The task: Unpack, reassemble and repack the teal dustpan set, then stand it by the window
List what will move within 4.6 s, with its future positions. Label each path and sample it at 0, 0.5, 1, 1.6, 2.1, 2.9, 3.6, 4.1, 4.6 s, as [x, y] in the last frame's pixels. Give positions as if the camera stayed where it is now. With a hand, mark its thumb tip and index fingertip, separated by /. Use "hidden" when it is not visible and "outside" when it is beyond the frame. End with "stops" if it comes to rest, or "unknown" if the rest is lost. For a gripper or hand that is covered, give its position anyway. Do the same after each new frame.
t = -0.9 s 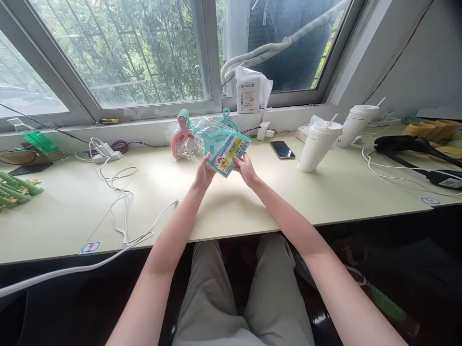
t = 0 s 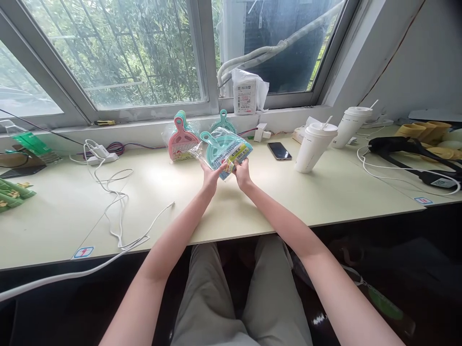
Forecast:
packaged teal dustpan set: [224, 150] [225, 150] [230, 152] [231, 152] [233, 148] [228, 151] [226, 149] [218, 154] [225, 160]
right hand: [234, 159]/[238, 155] [234, 160]/[238, 157] [243, 155]/[245, 155] [248, 151]/[246, 153] [243, 157]/[247, 149] [238, 161]/[240, 152] [240, 159]/[239, 155] [245, 162]/[243, 149] [244, 157]/[244, 159]

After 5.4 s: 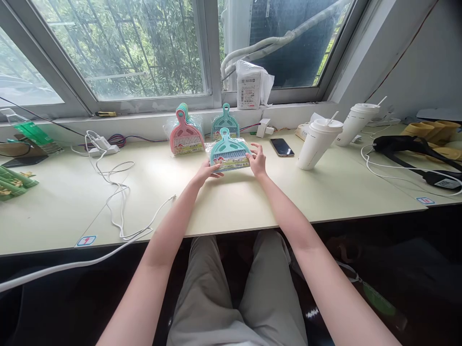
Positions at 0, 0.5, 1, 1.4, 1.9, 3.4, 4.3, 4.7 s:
packaged teal dustpan set: [229, 154] [222, 151] [212, 151] [187, 141] [184, 138] stops
teal dustpan: [226, 123] [226, 123] [226, 123] [226, 123] [226, 123] [225, 161] [226, 160] [236, 156]
small teal hand brush: [226, 122] [226, 122] [226, 122] [226, 122] [226, 122] [224, 158] [224, 158] [234, 155]
colorful paper label: [228, 137] [228, 137] [228, 137] [228, 137] [228, 137] [229, 173] [236, 166] [246, 163]
clear plastic bag: [226, 123] [226, 123] [226, 123] [226, 123] [226, 123] [223, 160] [220, 159] [166, 147]
left hand: [223, 165]/[220, 159] [212, 164]/[207, 158] [199, 162]/[198, 159] [176, 153]/[171, 145] [177, 147]/[171, 140] [217, 158]/[216, 155] [210, 157]/[216, 161] [164, 168]/[165, 160]
right hand: [247, 151]/[251, 144] [236, 163]/[237, 148] [230, 159]/[227, 153] [207, 149]/[204, 136] [201, 147]/[200, 131] [245, 166]/[244, 153] [236, 161]/[243, 157] [245, 159]/[250, 154]

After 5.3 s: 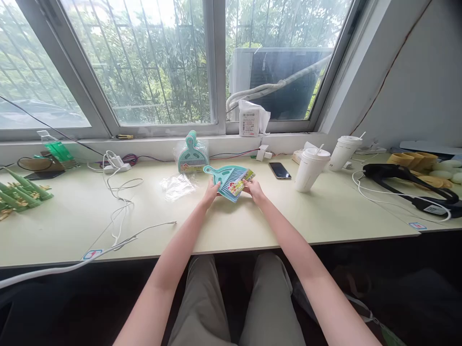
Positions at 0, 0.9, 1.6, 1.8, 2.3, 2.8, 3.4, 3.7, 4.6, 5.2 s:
teal dustpan: [231, 181] [232, 189] [227, 191] [218, 192] [218, 193] [220, 194] [243, 203] [244, 204] [244, 203] [240, 194]
small teal hand brush: [229, 180] [231, 189] [253, 192] [259, 193] [262, 194] [256, 189] [241, 200] [242, 203] [242, 203] [236, 193]
colorful paper label: [240, 184] [287, 192] stops
left hand: [221, 179]/[219, 175] [220, 180]/[224, 182] [215, 182]/[217, 184] [205, 185]/[205, 187] [197, 183]/[202, 176] [206, 185]/[207, 183] [225, 192]/[224, 183] [223, 193]/[229, 189] [221, 193]/[226, 197] [230, 182]/[228, 177]
right hand: [242, 179]/[242, 179] [263, 176]/[255, 177] unknown

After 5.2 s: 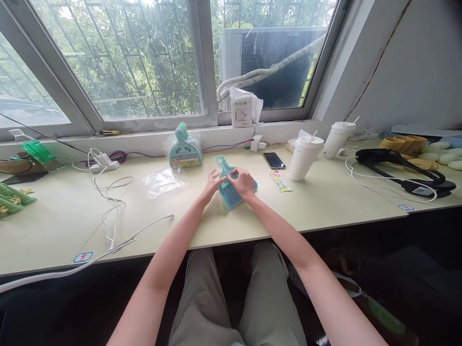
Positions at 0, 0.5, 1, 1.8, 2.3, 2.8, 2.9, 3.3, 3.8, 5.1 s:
teal dustpan: [234, 187] [214, 176] [210, 174] [204, 171] [215, 169] [215, 169] [218, 170] [221, 170] [224, 170] [223, 177]
small teal hand brush: [230, 186] [213, 175] [209, 173] [203, 170] [211, 168] [212, 167] [215, 168] [218, 168] [221, 168] [220, 175]
colorful paper label: [279, 181] [275, 182] [228, 185] [227, 183] [218, 173] [223, 173] [226, 174] [227, 174] [229, 174] [228, 177]
clear plastic bag: [163, 182] [163, 182] [163, 182] [163, 182] [163, 182] [163, 182] [163, 182] [163, 182] [163, 182] [187, 168]
left hand: [224, 176]/[221, 170] [207, 177]/[206, 174] unknown
right hand: [228, 175]/[231, 176] [251, 177]/[255, 172] [233, 184]/[229, 180] [229, 182]/[230, 182] [220, 179]/[221, 170] unknown

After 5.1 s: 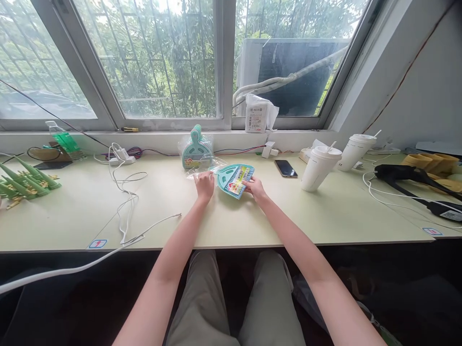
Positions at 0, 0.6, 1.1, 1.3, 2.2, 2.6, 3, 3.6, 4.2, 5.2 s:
teal dustpan: [234, 180] [235, 175] [242, 168] [242, 168] [238, 168] [238, 165] [240, 165] [241, 166] [245, 167] [242, 162]
small teal hand brush: [231, 178] [233, 172] [239, 166] [239, 166] [236, 166] [236, 164] [239, 163] [239, 164] [244, 165] [240, 159]
colorful paper label: [240, 181] [240, 178] [244, 175] [244, 174] [244, 176] [243, 174] [245, 174] [246, 175] [247, 178] [245, 171]
clear plastic bag: [203, 168] [220, 164] [231, 162] [232, 162] [231, 161] [232, 160] [236, 160] [239, 163] [243, 165] [240, 161]
left hand: [213, 176]/[216, 175] [220, 171]/[214, 164] [234, 177]/[237, 175] [230, 173]/[233, 171] [238, 179]/[230, 165] [235, 177]/[229, 164] [236, 175]/[237, 170] [238, 176]/[235, 170] [241, 179]/[237, 168] [234, 175]/[231, 166]
right hand: [242, 182]/[244, 178] [241, 180]/[243, 176] [247, 176]/[251, 174] [247, 176]/[252, 174] [248, 176]/[258, 169] [248, 171]/[248, 170] [248, 172]/[250, 170] [248, 173]/[251, 172] [261, 169]/[259, 172] [249, 173]/[250, 169]

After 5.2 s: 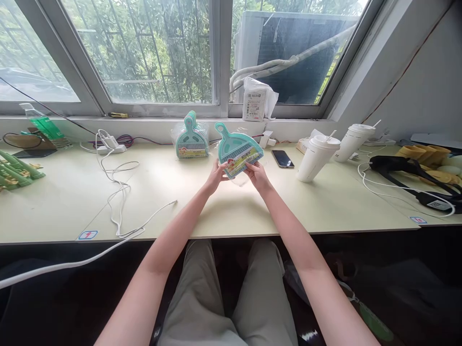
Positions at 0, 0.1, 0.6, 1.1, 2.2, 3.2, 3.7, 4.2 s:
teal dustpan: [238, 151] [236, 153] [235, 155] [232, 160] [233, 168] [190, 146] stops
small teal hand brush: [236, 148] [235, 150] [234, 152] [230, 158] [232, 165] [190, 144] stops
colorful paper label: [241, 161] [240, 162] [240, 163] [235, 168] [234, 176] [191, 158] [190, 154] [190, 154]
clear plastic bag: [236, 150] [235, 152] [234, 154] [230, 159] [233, 167] [190, 144] stops
left hand: [229, 165]/[226, 155] [232, 169]/[228, 157] [232, 169]/[226, 158] [225, 172]/[223, 161] [224, 171]/[228, 173] [177, 159]/[178, 158] [180, 153]/[177, 148] [181, 152]/[171, 145]
right hand: [245, 162]/[246, 158] [244, 162]/[246, 159] [244, 164]/[245, 161] [255, 164]/[250, 164] [245, 171]/[247, 166] [205, 156]/[205, 146] [201, 152]/[207, 140] [202, 153]/[207, 140]

